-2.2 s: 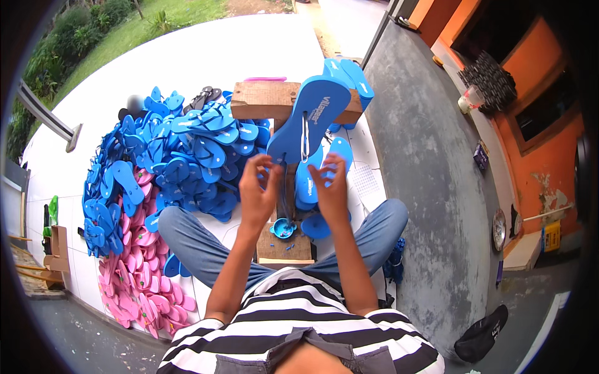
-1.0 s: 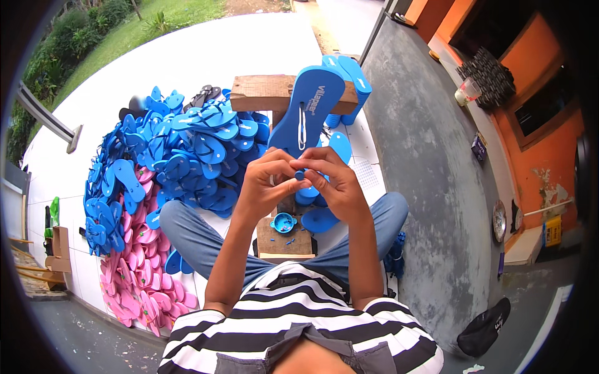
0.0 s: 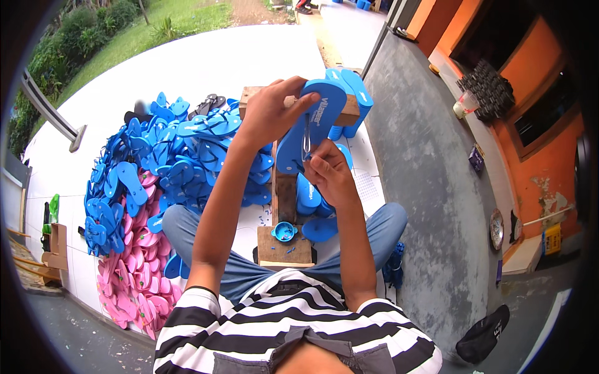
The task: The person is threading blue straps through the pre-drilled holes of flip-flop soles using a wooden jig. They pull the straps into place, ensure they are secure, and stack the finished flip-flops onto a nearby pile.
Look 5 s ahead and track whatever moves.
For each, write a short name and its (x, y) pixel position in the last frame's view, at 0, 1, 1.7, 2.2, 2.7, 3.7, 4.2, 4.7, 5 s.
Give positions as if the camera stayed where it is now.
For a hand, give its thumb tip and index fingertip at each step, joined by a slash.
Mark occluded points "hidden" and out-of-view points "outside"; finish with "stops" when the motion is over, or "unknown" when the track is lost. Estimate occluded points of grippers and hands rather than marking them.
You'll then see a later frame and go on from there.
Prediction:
blue flip-flop with strap: (310, 123) (313, 122) (319, 140) (309, 241) (285, 229) (294, 175) (299, 105) (293, 120) (293, 120)
left hand: (317, 99)/(307, 88) (312, 96)/(312, 93) (324, 111)/(330, 116) (303, 222)/(307, 214) (281, 200)/(277, 196) (305, 192)/(277, 165) (307, 114)/(281, 84) (263, 164)/(260, 152) (262, 171)/(259, 159)
right hand: (316, 155)/(317, 159) (311, 139)/(311, 144) (313, 139)/(326, 101) (295, 237)/(307, 208) (280, 231)/(286, 233) (308, 179)/(318, 168) (309, 136)/(314, 140) (313, 152)/(293, 156) (314, 160)/(305, 167)

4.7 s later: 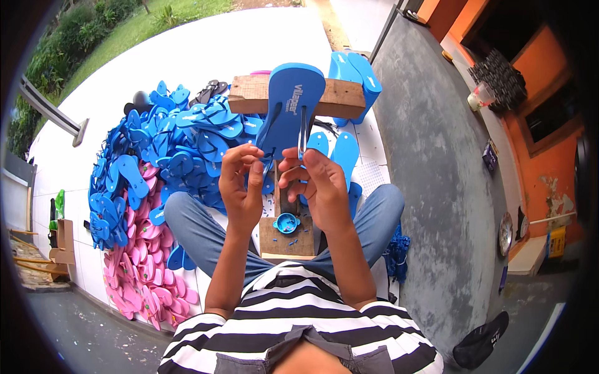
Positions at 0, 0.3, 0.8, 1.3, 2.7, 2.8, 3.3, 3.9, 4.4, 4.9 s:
blue flip-flop with strap: (290, 112) (290, 112) (290, 112) (290, 112) (293, 136) (294, 135) (284, 162) (292, 142) (295, 251) (298, 233)
left hand: (257, 162)/(254, 149) (257, 170)/(253, 157) (245, 191)/(255, 180) (293, 214)/(298, 205) (294, 119)/(293, 109) (292, 120)/(289, 108) (282, 158)/(274, 142) (289, 139)/(280, 131) (303, 275)/(293, 273) (303, 247)/(288, 231)
right hand: (311, 151)/(290, 154) (312, 160)/(303, 167) (280, 185)/(286, 181) (315, 210)/(314, 206) (328, 139)/(317, 130) (328, 124)/(311, 107) (311, 155)/(300, 138) (322, 136)/(301, 127) (289, 252)/(301, 225) (303, 233)/(304, 210)

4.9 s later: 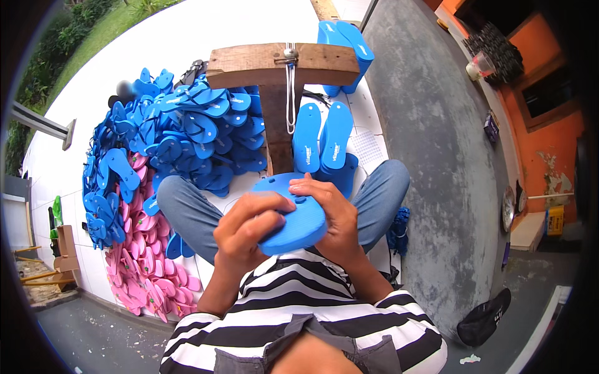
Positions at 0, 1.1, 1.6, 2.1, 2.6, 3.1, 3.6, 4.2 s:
blue flip-flop with strap: (292, 213) (270, 194) (241, 181) (242, 169) (249, 174) (237, 179) (205, 177) (176, 133)
blue flip-flop with strap: (343, 178) (344, 181) (378, 160) (289, 188) (248, 184) (231, 182) (201, 184) (174, 130)
left hand: (299, 229)/(281, 213) (274, 235)/(278, 209) (241, 197)/(247, 189) (243, 190)/(248, 179) (246, 204)/(255, 197) (257, 210)/(261, 200) (248, 206)/(251, 195) (183, 136)/(174, 146)
right hand: (298, 213)/(297, 188) (349, 185)/(353, 196) (366, 187)/(380, 173) (298, 227)/(281, 208) (274, 230)/(265, 202) (266, 195)/(267, 182) (253, 189)/(256, 176) (303, 166)/(309, 160)

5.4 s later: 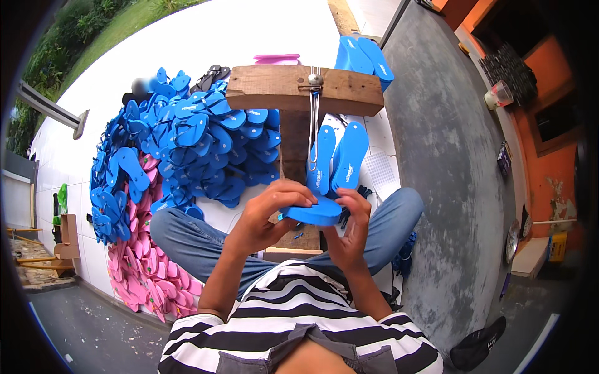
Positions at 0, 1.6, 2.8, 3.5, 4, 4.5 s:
blue flip-flop sole: (314, 211) (302, 107) stops
blue flip-flop sole: (349, 156) (351, 149) (313, 177) (316, 171) (314, 177) (317, 114)
left hand: (306, 221)/(307, 201) (283, 198)/(273, 184) (298, 186)/(292, 163) (309, 188)/(297, 157) (304, 200)/(297, 178) (304, 119)/(273, 102)
right hand: (316, 222)/(336, 201) (335, 170)/(358, 161) (326, 188)/(341, 166) (321, 195)/(341, 165) (325, 193)/(337, 178) (324, 128)/(369, 96)

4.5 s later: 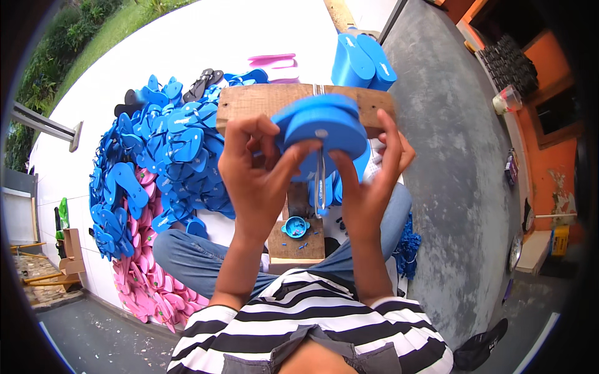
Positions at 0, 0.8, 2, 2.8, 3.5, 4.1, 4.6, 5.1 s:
dark blue strap: hidden hidden hidden (363, 203) (347, 204) (340, 194) (317, 210) (316, 219)
dark blue strap: hidden hidden hidden (363, 204) (339, 212) (337, 207) (312, 211) (312, 216)
left hand: (309, 145)/(273, 129) (293, 181)/(278, 158) (290, 203)/(290, 195) (299, 200)/(296, 192) (354, 217)/(353, 208) (323, 224)/(322, 206) (317, 222)/(319, 200) (311, 212)/(315, 198)
right hand: (330, 153)/(380, 116) (314, 192)/(326, 172) (326, 198)/(330, 200) (343, 212)/(352, 207) (344, 205)/(353, 207) (362, 207)/(370, 196) (330, 222)/(325, 198) (323, 226)/(320, 215)

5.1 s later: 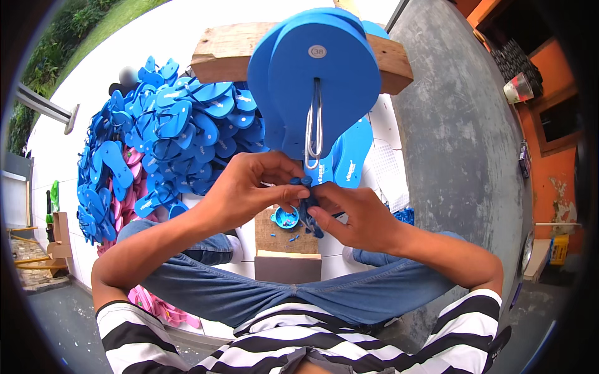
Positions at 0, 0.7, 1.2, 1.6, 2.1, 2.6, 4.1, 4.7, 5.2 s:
dark blue strap: (308, 201) (330, 227) (349, 197) (318, 214) (291, 201) (295, 194) (329, 162) (327, 158) hidden
dark blue strap: (303, 196) (285, 235) (271, 248) (289, 231) (284, 240) stops
left hand: (303, 190)/(308, 175) (296, 220)/(303, 227) (288, 236)/(296, 238) (292, 239)/(307, 227) (290, 187)/(285, 194) (277, 169)/(284, 174) (281, 67)/(298, 18) (297, 66)/(311, 27) (307, 62)/(309, 25)
right hand: (317, 212)/(314, 198) (333, 228)/(336, 242) (347, 179)/(331, 186) (315, 197)/(303, 191) (304, 210)/(303, 211) (304, 203)/(300, 212) (334, 182)/(338, 179) (332, 171)/(325, 168) (357, 131)/(354, 124)

